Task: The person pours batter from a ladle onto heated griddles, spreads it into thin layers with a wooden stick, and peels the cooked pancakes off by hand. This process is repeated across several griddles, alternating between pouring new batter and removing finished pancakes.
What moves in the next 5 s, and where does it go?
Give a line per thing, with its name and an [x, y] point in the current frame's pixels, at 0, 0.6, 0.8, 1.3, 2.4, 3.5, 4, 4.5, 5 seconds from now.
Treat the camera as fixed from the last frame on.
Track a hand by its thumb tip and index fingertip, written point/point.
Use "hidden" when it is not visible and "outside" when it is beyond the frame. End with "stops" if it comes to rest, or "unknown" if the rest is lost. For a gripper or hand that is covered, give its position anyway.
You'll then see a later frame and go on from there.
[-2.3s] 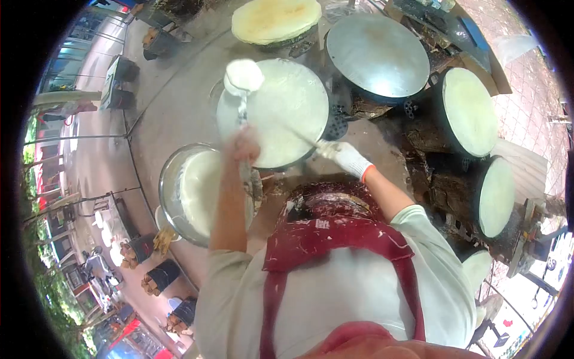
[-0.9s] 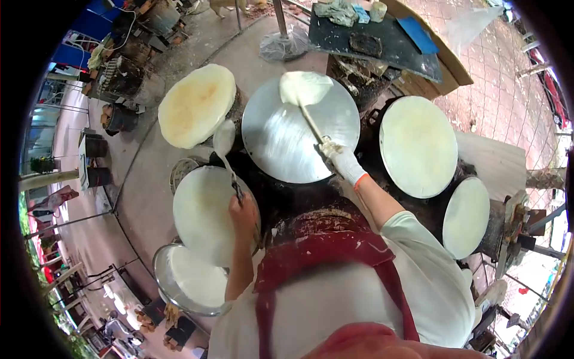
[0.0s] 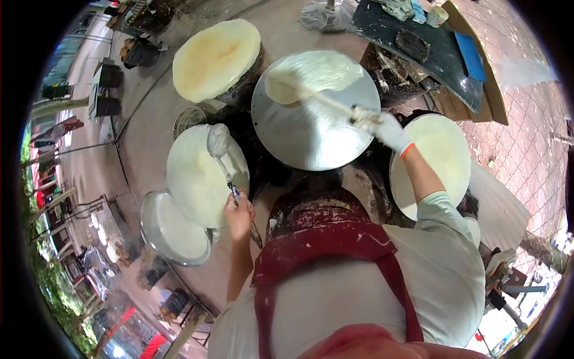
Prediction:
metal ladle: [225, 169] [230, 146] [239, 125] [277, 174] [203, 203] [239, 215] [244, 206] [269, 190] [304, 120]
wooden spreading stick: [321, 99] [312, 107] [334, 105] [325, 145] [311, 152] [345, 80] [378, 117] [353, 133] [374, 137]
left hand: [242, 192]/[246, 192] [242, 174]/[240, 173] [247, 153]/[244, 152] [272, 211]/[265, 203] [220, 229]/[222, 223] [260, 235]/[261, 234] [261, 229]/[264, 228] [282, 212]/[284, 214] [308, 135]/[310, 140]
right hand: [364, 123]/[359, 121] [356, 116]/[348, 115] [371, 112]/[364, 107] [375, 161]/[366, 150] [316, 185]/[325, 186] [377, 112]/[385, 99] [377, 166]/[378, 157] [378, 173]/[372, 169] [388, 187]/[384, 177]

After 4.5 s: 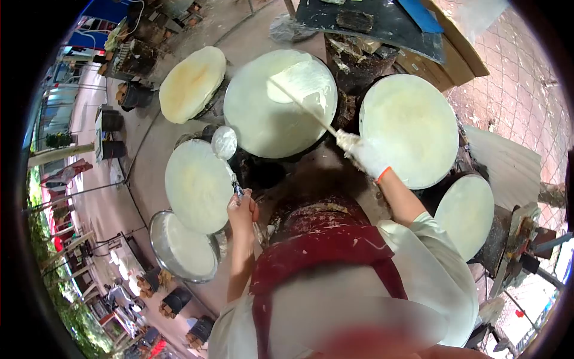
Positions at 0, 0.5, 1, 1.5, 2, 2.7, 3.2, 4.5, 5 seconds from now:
metal ladle: [231, 171] [254, 106] [259, 145] [220, 137] [304, 173] [464, 252] [466, 247] [361, 339] [184, 268]
wooden spreading stick: [305, 108] [331, 108] [276, 140] [295, 136] [427, 267] [472, 288] [485, 337] outside [272, 268]
thin round pancake: [414, 314] [414, 314] [414, 314] [414, 314] [414, 314] [441, 332] [453, 355] [445, 342] [445, 342]
left hand: [247, 190]/[250, 192] [261, 118]/[264, 123] [273, 149]/[271, 153] [206, 149]/[212, 149] [275, 178]/[286, 190] [453, 250]/[453, 266] [458, 244]/[454, 253] [344, 344]/[347, 349] [194, 279]/[196, 281]
right hand: [341, 139]/[336, 138] [360, 153]/[356, 146] [302, 181]/[300, 178] [306, 185]/[316, 176] [391, 288]/[401, 295] [443, 297]/[446, 305] [464, 350]/[466, 351] [422, 354]/[424, 356] [284, 305]/[294, 297]

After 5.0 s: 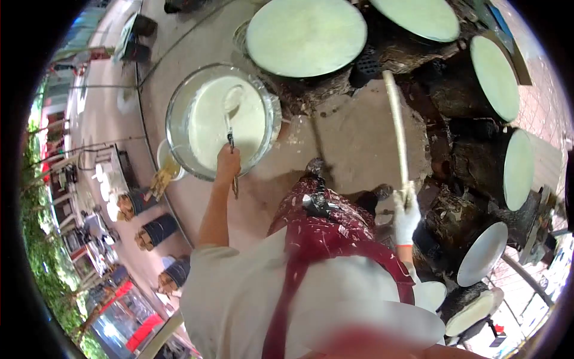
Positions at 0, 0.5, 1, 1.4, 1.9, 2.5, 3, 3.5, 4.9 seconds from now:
metal ladle: [230, 126] [242, 128] [254, 176] [164, 221] [125, 149] [328, 142] [496, 228] [496, 303] [535, 278]
wooden spreading stick: [397, 133] [326, 137] [278, 193] [268, 207] [397, 181] [413, 177] [446, 268] [465, 309] [487, 288]
left hand: [237, 148]/[237, 154] [240, 140]/[237, 149] [253, 182]/[256, 187] [162, 231]/[169, 239] [133, 170]/[144, 172] [309, 168]/[312, 180] [478, 235]/[470, 237] [494, 301]/[489, 301] [530, 278]/[527, 278]
right hand: [398, 193]/[412, 184] [346, 193]/[356, 178] [303, 231]/[302, 225] [321, 265]/[321, 250] [380, 236]/[387, 225] [391, 226]/[399, 219] [410, 287]/[414, 283] [443, 311]/[442, 309] [472, 294]/[470, 292]

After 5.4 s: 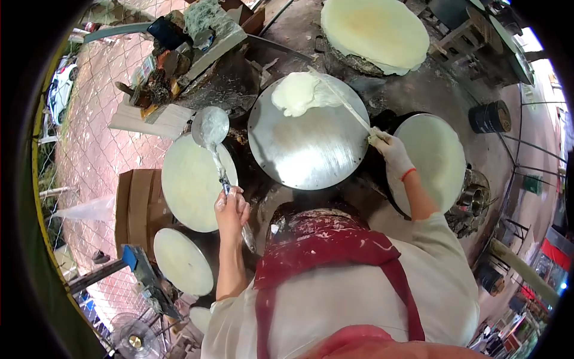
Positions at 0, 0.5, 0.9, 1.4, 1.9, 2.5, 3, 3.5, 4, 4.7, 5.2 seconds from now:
metal ladle: [219, 163] [227, 184] [235, 202] [236, 204] [242, 162] [293, 203] [206, 226] [229, 235] [261, 243] [262, 250] [275, 230]
wooden spreading stick: [343, 101] [310, 108] [304, 115] [303, 136] [326, 127] [347, 149] [288, 159] [321, 153] [347, 129] [317, 92] [362, 145]
left hand: [233, 188]/[240, 191] [245, 203]/[252, 206] [250, 214]/[255, 216] [251, 216]/[256, 220] [254, 184]/[249, 189] [288, 233]/[285, 230] [224, 250]/[226, 251] [248, 255]/[250, 256] [282, 259]/[283, 259] [280, 264]/[283, 264] [289, 246]/[294, 248]
right hand: [368, 141]/[366, 136] [354, 138]/[350, 135] [355, 134]/[349, 129] [360, 141]/[353, 136] [366, 130]/[357, 122] [368, 187]/[364, 188] [294, 197]/[303, 197] [338, 193]/[348, 192] [367, 170]/[373, 171] [348, 120]/[347, 104] [377, 180]/[372, 176]

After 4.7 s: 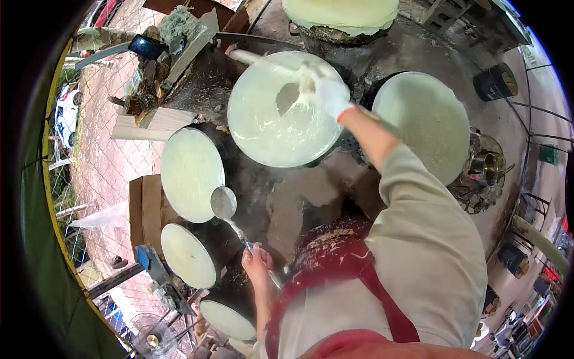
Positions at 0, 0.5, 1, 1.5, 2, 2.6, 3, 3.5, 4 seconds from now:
metal ladle: [238, 231] [242, 207] [240, 147] [261, 140] [265, 166] [226, 174] [228, 192] [299, 190] [376, 210]
wooden spreading stick: [274, 66] [331, 109] [315, 101] [295, 127] [334, 163] [308, 152] [369, 181] [468, 202] [482, 121]
left hand: [256, 244]/[261, 245] [260, 223]/[265, 225] [252, 160]/[255, 162] [270, 152]/[272, 155] [269, 168]/[273, 172] [223, 196]/[232, 195] [221, 206]/[230, 207] [275, 210]/[294, 210] [352, 247]/[375, 245]
right hand: [311, 86]/[309, 71] [355, 144]/[351, 143] [348, 137]/[346, 137] [322, 176]/[320, 170] [342, 183]/[344, 174] [339, 165]/[338, 158] [376, 231]/[383, 220] [455, 245]/[465, 240] [484, 165]/[492, 155]

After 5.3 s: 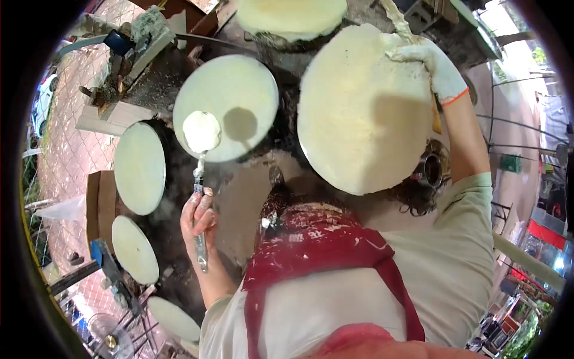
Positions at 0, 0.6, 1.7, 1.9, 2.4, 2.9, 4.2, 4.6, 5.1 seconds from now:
metal ladle: [199, 169] [151, 176] [287, 358] [307, 340] [308, 322] [328, 337] [363, 277] [408, 139] [331, 112]
wooden spreading stick: [396, 20] outside [222, 284] [260, 311] [283, 315] [328, 319] [406, 198] [422, 133] [389, 125]
thin round pancake: [365, 109] outside [281, 9] stops
left hand: [193, 195]/[205, 190] [151, 198]/[159, 191] [294, 356]/[297, 354] [314, 337]/[316, 335] [315, 321]/[319, 318] [330, 338]/[329, 336] [356, 287]/[364, 289] [411, 147]/[412, 154] [346, 144]/[340, 141]
right hand: [400, 55]/[389, 48] outside [257, 276]/[244, 271] [281, 302]/[269, 297] [299, 307]/[288, 302] [344, 304]/[339, 299] [413, 238]/[412, 225] [428, 183]/[430, 173] [394, 170]/[394, 164]

